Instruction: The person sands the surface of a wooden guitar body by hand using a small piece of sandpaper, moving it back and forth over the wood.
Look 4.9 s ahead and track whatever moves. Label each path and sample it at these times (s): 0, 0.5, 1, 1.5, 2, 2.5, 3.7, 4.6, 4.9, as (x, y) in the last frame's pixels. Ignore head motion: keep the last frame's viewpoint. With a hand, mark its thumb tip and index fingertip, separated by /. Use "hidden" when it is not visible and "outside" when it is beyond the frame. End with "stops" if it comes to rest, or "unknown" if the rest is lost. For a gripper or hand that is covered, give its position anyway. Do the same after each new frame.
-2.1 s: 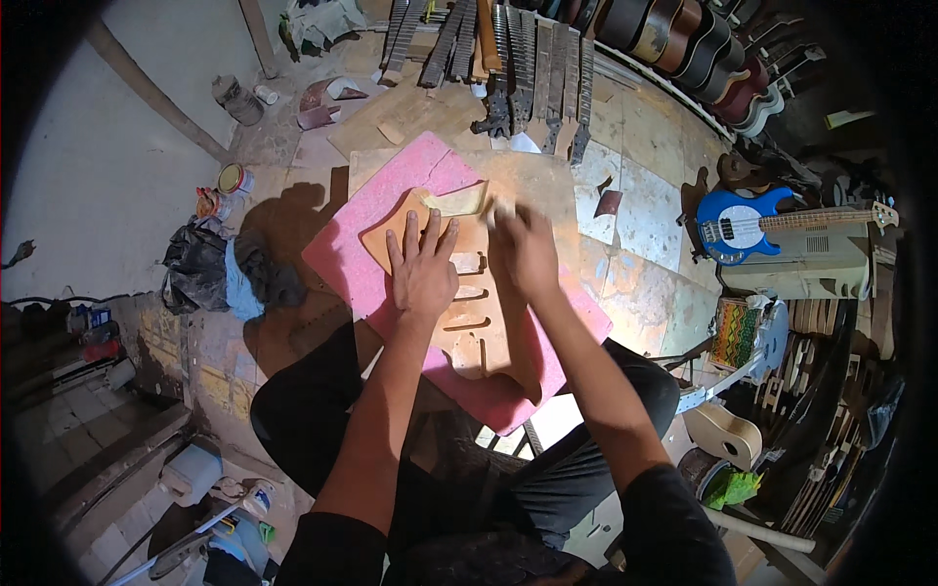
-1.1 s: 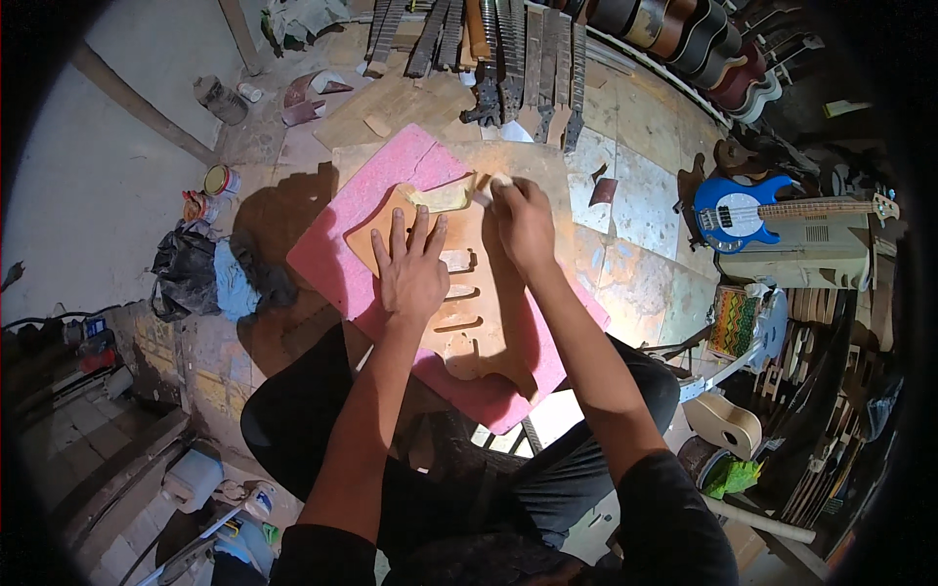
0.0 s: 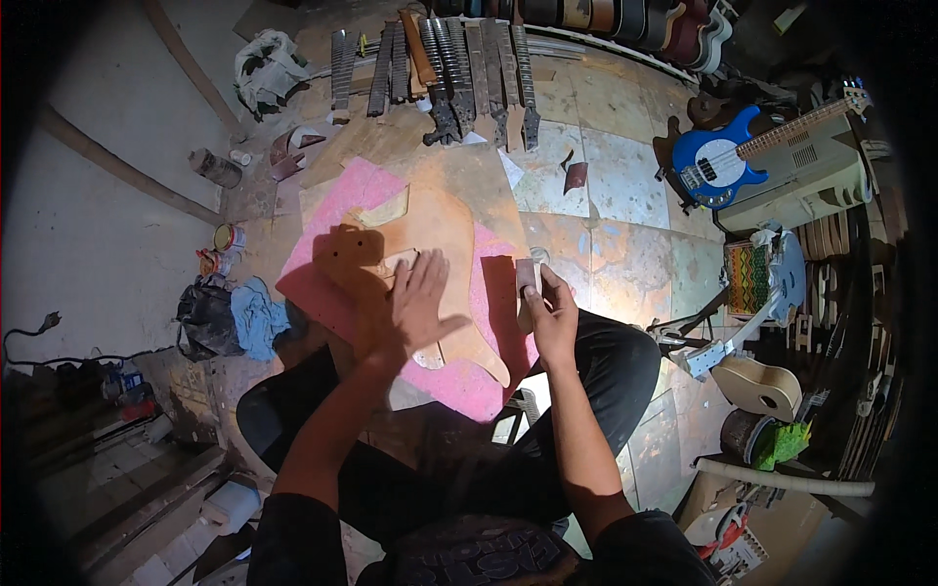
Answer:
sandpaper-wrapped sanding block: (529, 275) (521, 281) (489, 312) (456, 384) (460, 285) (439, 272) (444, 237) (455, 195) (480, 254)
left hand: (467, 324)/(446, 264) (467, 362)/(446, 300) (460, 366)/(435, 312) (419, 323)/(423, 311) (412, 272)/(384, 240) (411, 271)/(385, 238) (409, 272)/(385, 237) (414, 271)/(391, 235) (408, 275)/(395, 237)
right hand: (526, 290)/(539, 268) (519, 291)/(530, 272) (491, 318)/(488, 306) (454, 381)/(445, 369) (463, 300)/(462, 283) (446, 289)/(439, 270) (441, 254)/(442, 240) (460, 208)/(463, 193) (478, 264)/(481, 246)

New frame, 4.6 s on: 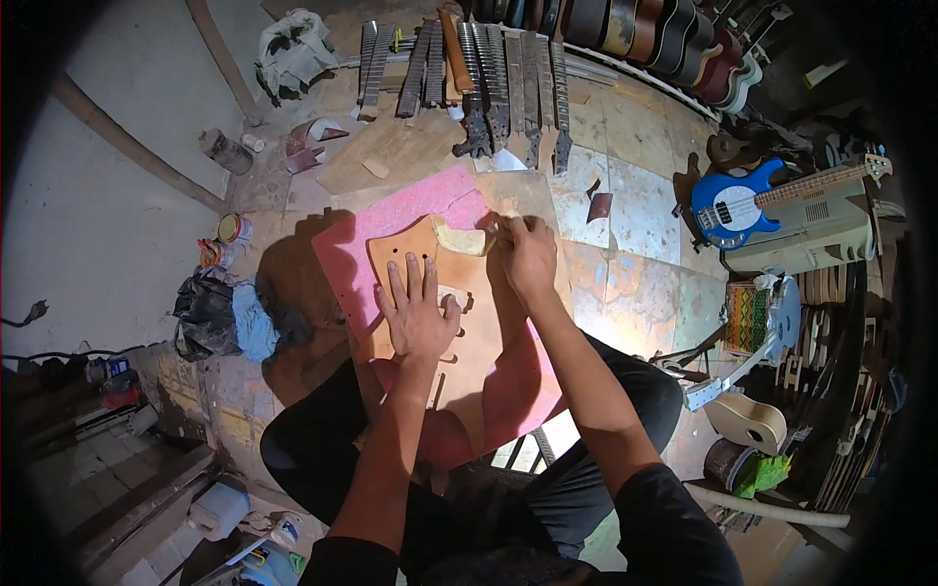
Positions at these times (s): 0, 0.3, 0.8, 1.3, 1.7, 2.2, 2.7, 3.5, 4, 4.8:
sandpaper-wrapped sanding block: (501, 227) (520, 290) (524, 293) (523, 288) (525, 303) (525, 300) (528, 294) (529, 278) (512, 267) (505, 240)
right hand: (505, 241)/(510, 226) (517, 300)/(521, 282) (519, 306)/(527, 286) (519, 300)/(527, 282) (516, 316)/(524, 296) (519, 313)/(529, 294) (523, 306)/(532, 288) (525, 292)/(534, 273) (512, 287)/(519, 266) (501, 265)/(505, 243)

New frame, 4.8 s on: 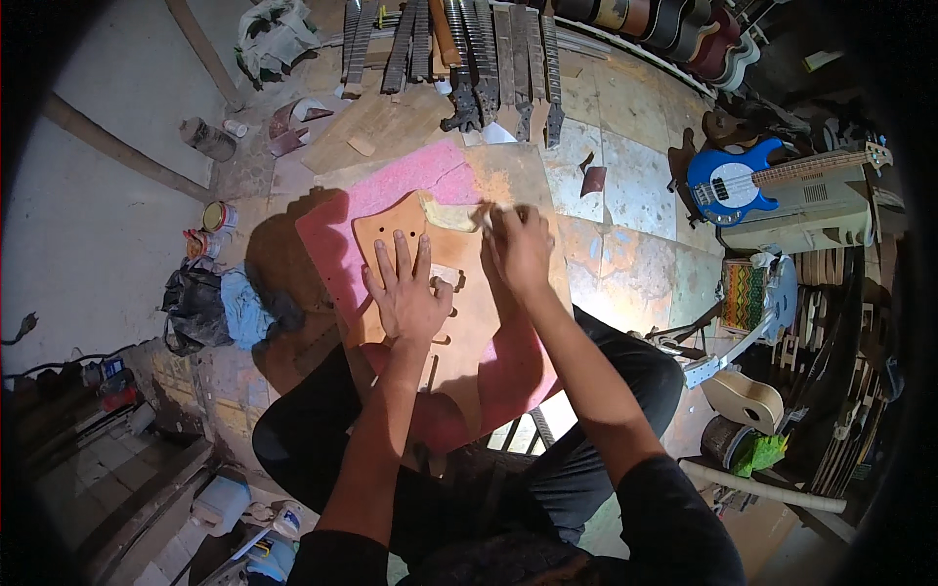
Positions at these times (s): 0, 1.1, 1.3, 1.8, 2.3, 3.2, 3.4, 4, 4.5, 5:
sandpaper-wrapped sanding block: (492, 215) (488, 208) (490, 279) (516, 243) (517, 260) (510, 241) (504, 265) (477, 238) (464, 268) (452, 318)
left hand: (432, 284)/(419, 238) (428, 277)/(417, 240) (423, 280)/(412, 243) (422, 282)/(413, 244) (418, 284)/(411, 244) (419, 283)/(411, 244) (423, 283)/(415, 243) (426, 279)/(421, 239) (415, 281)/(414, 246) (405, 287)/(399, 252)
right hand: (489, 241)/(493, 219) (488, 235)/(494, 214) (487, 301)/(490, 281) (510, 262)/(519, 242) (515, 276)/(525, 256) (507, 262)/(517, 243) (500, 280)/(510, 255) (475, 261)/(478, 238) (468, 294)/(468, 270) (455, 342)/(450, 318)

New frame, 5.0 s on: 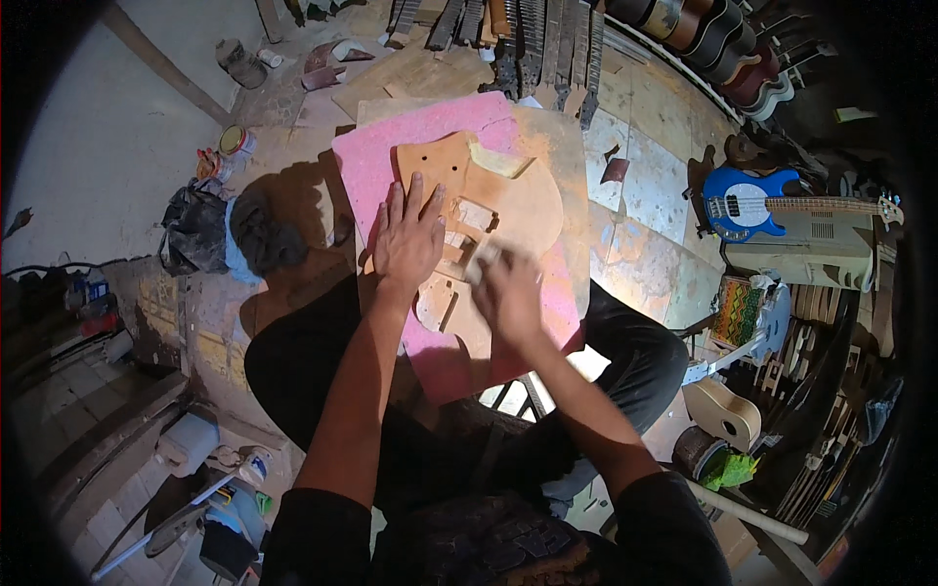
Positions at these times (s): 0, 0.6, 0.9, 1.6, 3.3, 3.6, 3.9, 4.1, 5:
sandpaper-wrapped sanding block: (482, 259) (518, 190) (466, 301) (521, 169) (545, 174) (554, 195) (576, 162) (622, 218) (640, 210)
left hand: (439, 221)/(439, 185) (442, 220)/(442, 186) (436, 225)/(437, 190) (442, 226)/(444, 190) (433, 229)/(436, 195) (437, 225)/(439, 192) (452, 264)/(454, 225) (477, 378)/(503, 340) (505, 311)/(528, 280)
right hand: (480, 284)/(481, 258) (509, 224)/(518, 200) (469, 319)/(465, 293) (524, 198)/(533, 175) (548, 191)/(561, 177) (552, 206)/(564, 188) (570, 170)/(588, 158) (620, 225)/(628, 212) (642, 217)/(645, 209)

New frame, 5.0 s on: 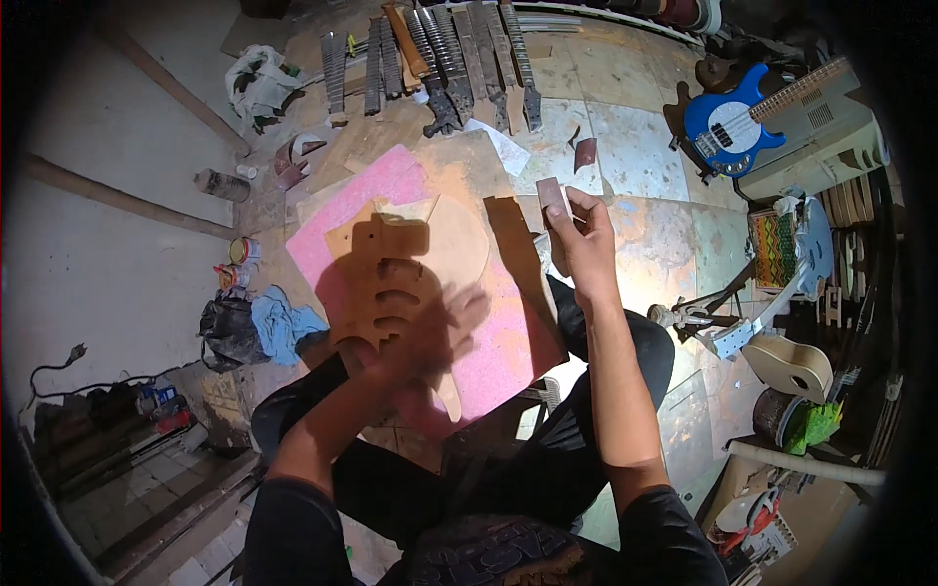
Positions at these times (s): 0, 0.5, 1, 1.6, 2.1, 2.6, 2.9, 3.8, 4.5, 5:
sandpaper-wrapped sanding block: (553, 199) (552, 199) (513, 220) (482, 356) (484, 365) (491, 255) (447, 344) (451, 373) (442, 300) (468, 268)
left hand: (474, 344)/(487, 308) (469, 321)/(476, 280) (493, 355)/(502, 327) (464, 352)/(461, 322) (454, 363)/(461, 334) (422, 326)/(373, 274) (427, 330)/(373, 275) (425, 340)/(375, 271) (420, 312)/(382, 271) (431, 331)/(380, 273)
right hand: (551, 207)/(563, 194) (546, 210)/(561, 195) (518, 229)/(522, 217) (499, 318)/(463, 325) (487, 332)/(460, 336) (487, 278)/(497, 255) (458, 359)/(449, 337) (466, 389)/(444, 373) (448, 334)/(437, 308) (467, 298)/(466, 272)

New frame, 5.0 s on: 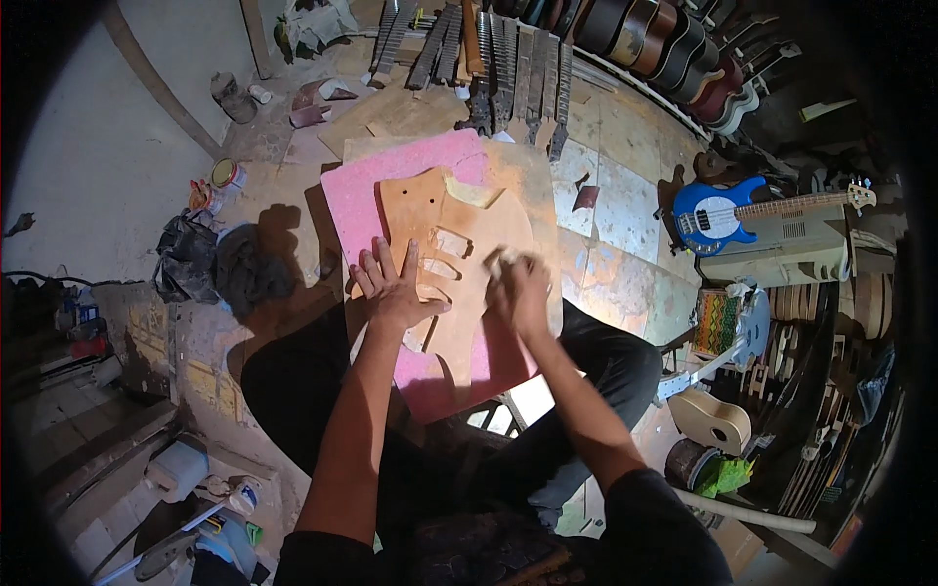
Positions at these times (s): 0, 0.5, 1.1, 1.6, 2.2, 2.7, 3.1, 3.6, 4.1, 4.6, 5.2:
sandpaper-wrapped sanding block: (501, 261) (484, 287) (509, 272) (529, 231) (524, 232) (520, 223) (515, 215) (466, 309) (448, 344) (436, 335) (475, 239)
left hand: (443, 311)/(407, 240) (433, 325)/(400, 242) (450, 296)/(382, 235) (455, 264)/(402, 224) (452, 266)/(399, 226) (450, 265)/(399, 224) (451, 261)/(401, 223) (435, 266)/(402, 226) (430, 282)/(404, 232) stops
right hand: (492, 288)/(498, 264) (481, 312)/(485, 287) (505, 281)/(521, 263) (524, 241)/(536, 228) (521, 244)/(533, 232) (517, 229)/(525, 213) (510, 232)/(519, 211) (472, 328)/(472, 303) (456, 358)/(449, 336) (443, 351)/(438, 327) (480, 255)/(485, 231)

